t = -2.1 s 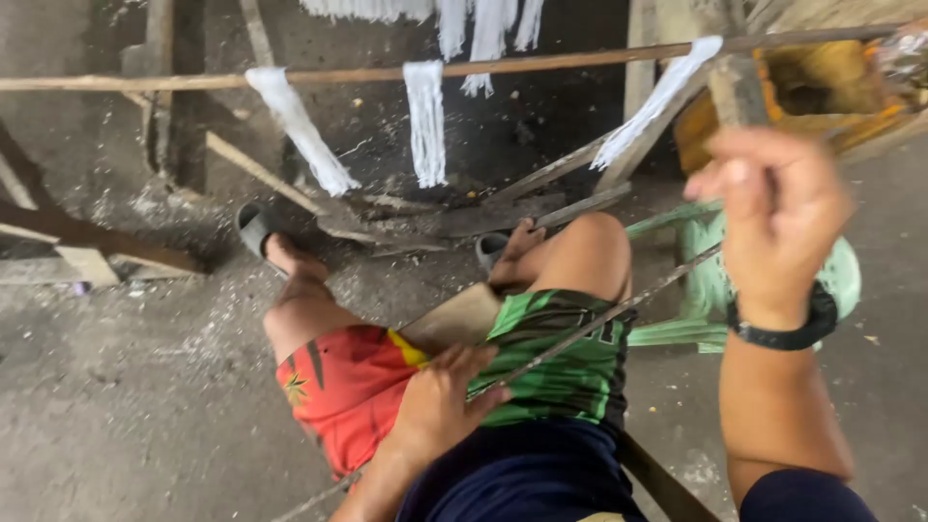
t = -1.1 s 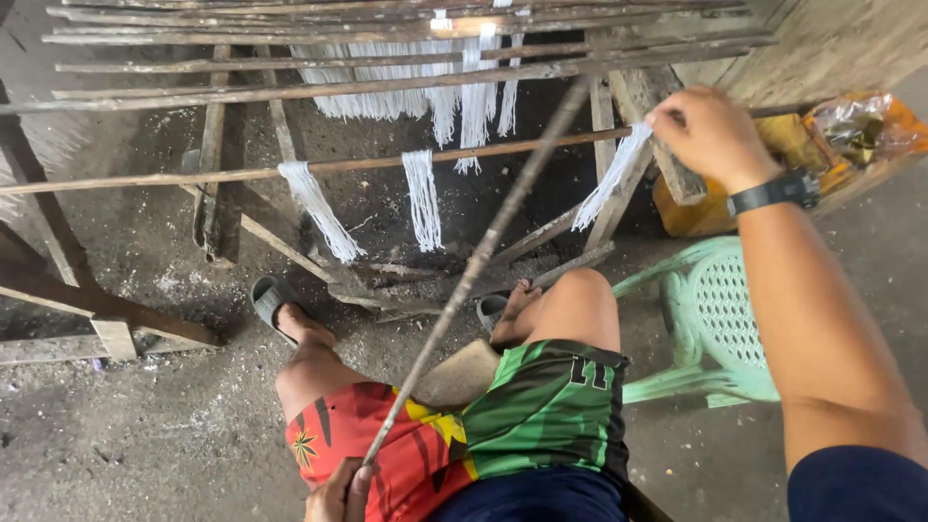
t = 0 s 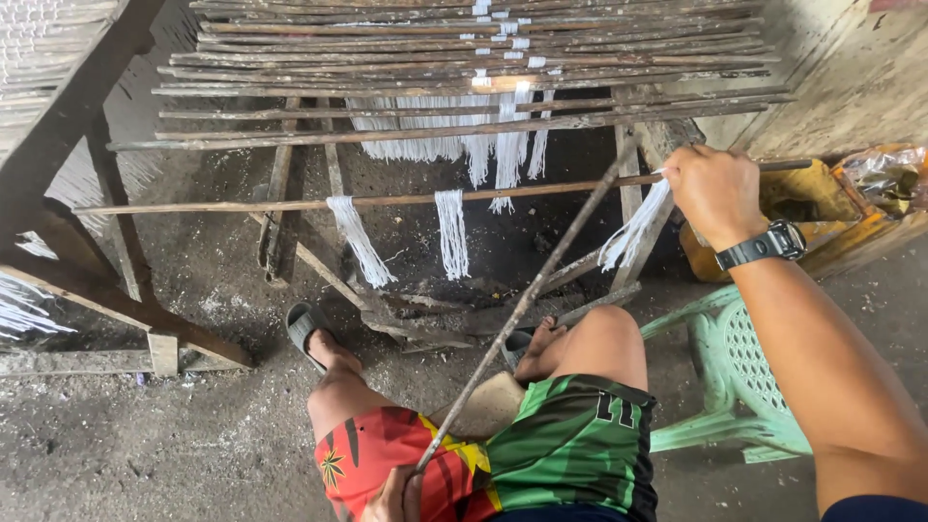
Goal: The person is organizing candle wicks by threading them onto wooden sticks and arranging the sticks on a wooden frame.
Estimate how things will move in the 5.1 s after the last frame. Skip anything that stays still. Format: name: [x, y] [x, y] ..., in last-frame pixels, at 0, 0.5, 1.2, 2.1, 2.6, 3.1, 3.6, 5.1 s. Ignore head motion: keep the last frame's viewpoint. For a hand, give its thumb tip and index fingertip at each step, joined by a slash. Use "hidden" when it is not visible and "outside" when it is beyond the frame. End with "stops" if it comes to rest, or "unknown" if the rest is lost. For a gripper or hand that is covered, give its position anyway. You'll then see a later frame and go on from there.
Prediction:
wooden stick: [508, 331] [503, 310] [510, 349] [508, 361] [488, 353] [505, 362] [467, 333] [481, 289]
bundle of white wicks: [638, 222] [639, 203] [641, 214] [643, 226] [638, 210] [648, 212] [649, 216] [649, 220]
left hand: [419, 469]/[422, 466] [419, 470]/[420, 468] [405, 490]/[401, 487] [410, 491]/[401, 484] [386, 470]/[379, 465] [412, 470]/[410, 482] [375, 470]/[371, 471] [416, 460]/[419, 483]
right hand: [693, 174]/[681, 192] [675, 187]/[677, 181] [680, 168]/[679, 171] [677, 169]/[676, 168] [694, 174]/[693, 175] [694, 171]/[696, 176] [700, 160]/[703, 176] [678, 183]/[680, 184]

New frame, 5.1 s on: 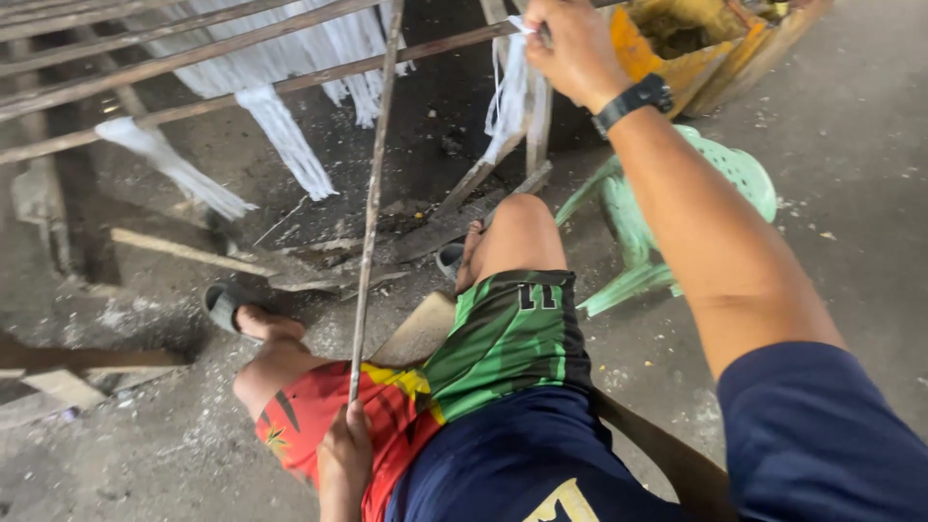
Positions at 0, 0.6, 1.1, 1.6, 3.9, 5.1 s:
wooden stick: [371, 218] [411, 250] [404, 297] [468, 226] [83, 27] outside
bundle of white wicks: [510, 90] [525, 82] [518, 76] [496, 82] outside [323, 28]
left hand: [354, 407]/[366, 424] [347, 433]/[344, 452] [361, 425]/[355, 443] [418, 379]/[437, 383] [237, 185]/[242, 171] [202, 5]/[191, 1]
right hand: [534, 36]/[535, 37] [542, 3]/[551, 9] [544, 2]/[548, 9] [537, 40]/[535, 32] outside [389, 43]/[403, 29]

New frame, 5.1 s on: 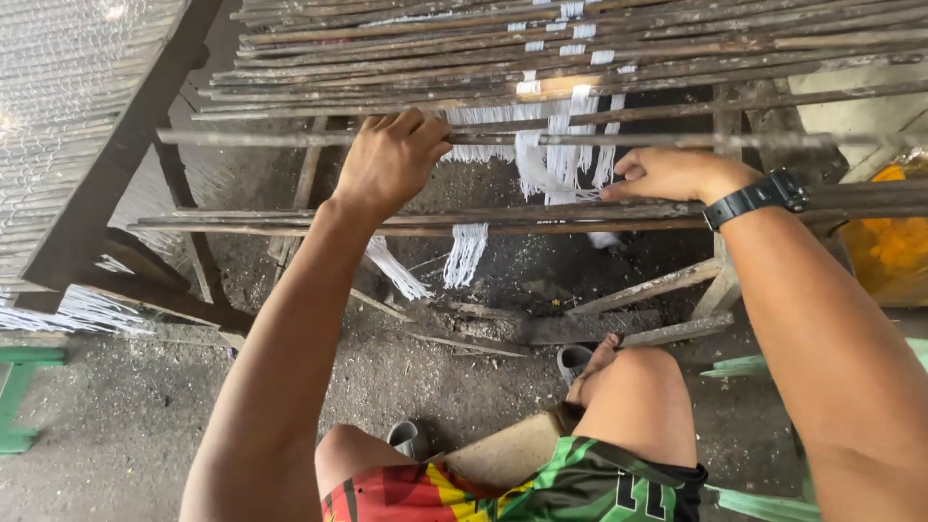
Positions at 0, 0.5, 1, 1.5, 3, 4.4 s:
wooden stick: [500, 139] [529, 125] [506, 154] stops
wooden stick: [508, 219] [508, 219] [481, 215] [358, 295] [485, 398] [500, 435]
bundle of white wicks: [539, 167] [496, 162] [504, 185] stops
bundle of white wicks: [465, 254] [465, 254] [465, 254] [465, 254] [588, 270] [620, 260]
left hand: [447, 141]/[439, 134] [470, 151]/[458, 129] [482, 217]/[469, 210] [338, 341]/[329, 335] outside outside
right hand: [598, 196]/[615, 176] [610, 168]/[621, 176] [623, 132]/[622, 139] [491, 246]/[493, 226] [646, 228]/[653, 223] [678, 210]/[685, 214]

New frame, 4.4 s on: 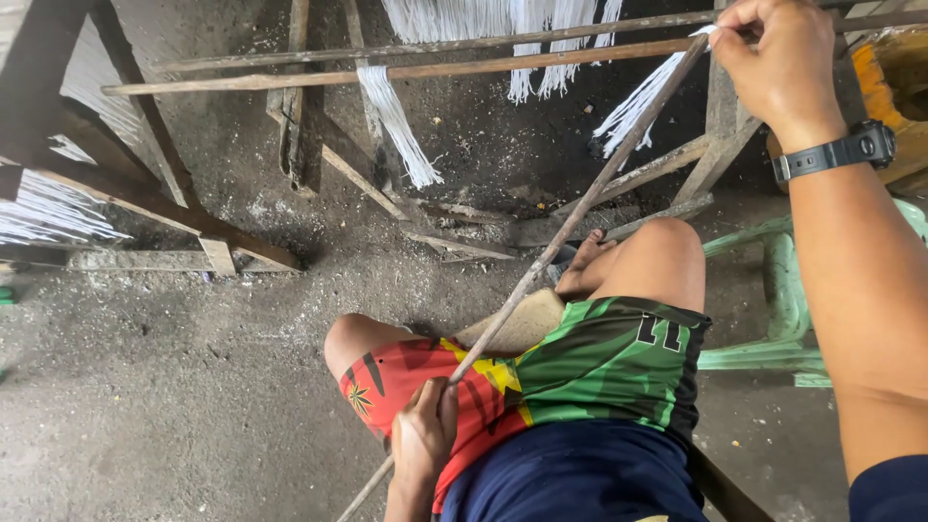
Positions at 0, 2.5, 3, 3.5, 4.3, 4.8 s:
wooden stick: [522, 287] hidden hidden [652, 198] outside outside
bundle of white wicks: [645, 99] hidden hidden [926, 8] [534, 3] [506, 27]
left hand: [452, 391]/[451, 388] [539, 73]/[528, 60] [593, 118]/[577, 71] [547, 303]/[549, 303] outside outside

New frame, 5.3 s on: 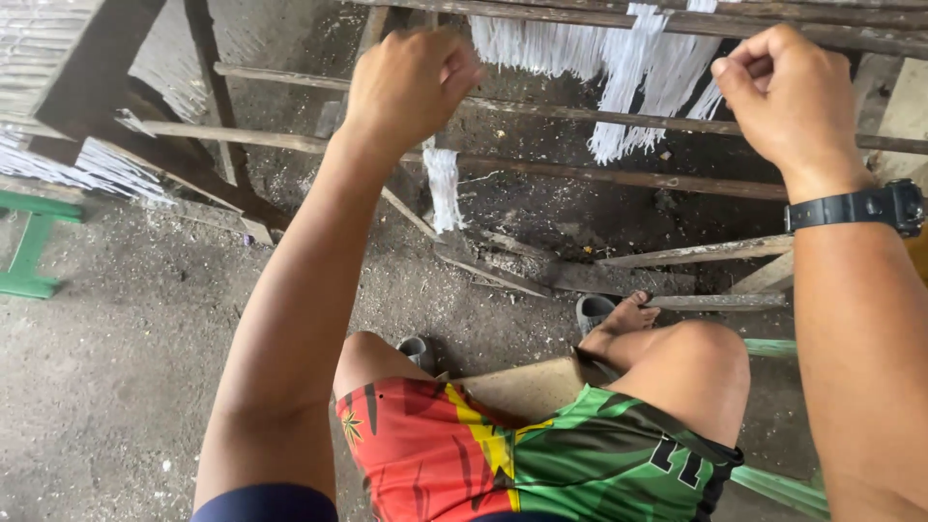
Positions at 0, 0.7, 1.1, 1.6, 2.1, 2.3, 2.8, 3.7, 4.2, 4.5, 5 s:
bundle of white wicks: [444, 188] [444, 188] [507, 234] [526, 246] [528, 212] [542, 204] [527, 200] [527, 198] [526, 195] [527, 200] [533, 212]
left hand: [481, 69]/[459, 72] [429, 154]/[419, 156] [421, 162]/[419, 162] [416, 168]/[418, 165] [424, 165]/[424, 155] [434, 174]/[425, 149] [515, 209]/[506, 178] [537, 199]/[534, 198] [552, 192]/[540, 201] [540, 189]/[539, 193] [551, 208]/[542, 210]
right hand: [718, 65]/[732, 71] [477, 245]/[492, 201] [486, 197]/[486, 202] [516, 250]/[512, 236] [527, 210]/[534, 189] [551, 205]/[556, 186] [520, 217]/[524, 203] [562, 185]/[560, 183] [556, 186]/[556, 188] [577, 173]/[570, 177] [557, 203]/[552, 197]

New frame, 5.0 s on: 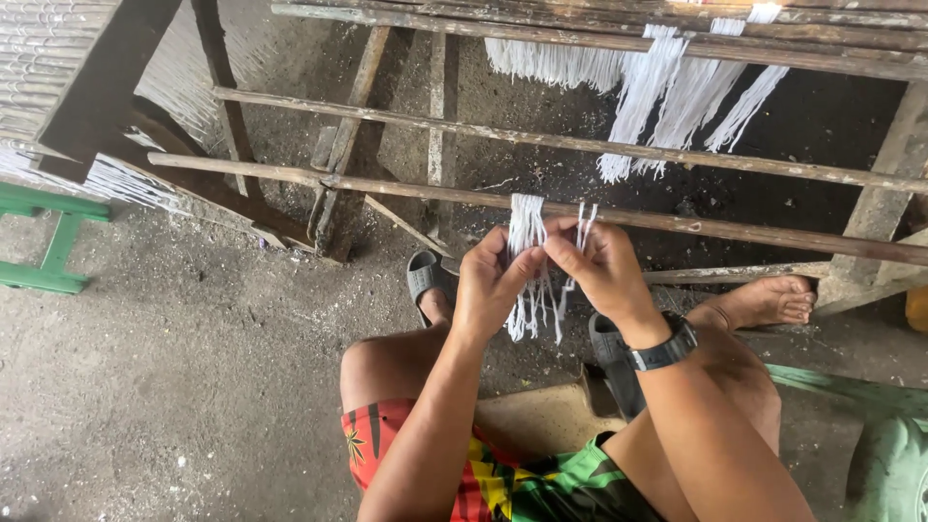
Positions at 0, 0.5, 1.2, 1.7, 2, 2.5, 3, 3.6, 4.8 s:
left hand: [541, 252]/[533, 251] [541, 251]/[538, 257] [528, 249]/[522, 261] [537, 261]/[529, 257] [541, 252]/[533, 262] [536, 259]/[529, 257] [536, 261]/[536, 259] [540, 275]/[528, 261] [542, 256]/[537, 244]
right hand: [547, 246]/[544, 238] [563, 240]/[550, 253] [538, 255]/[543, 261] [553, 254]/[557, 261] [560, 258]/[558, 255] [576, 261]/[570, 245] [574, 262]/[561, 242] [540, 249]/[543, 244] [541, 256]/[548, 247]

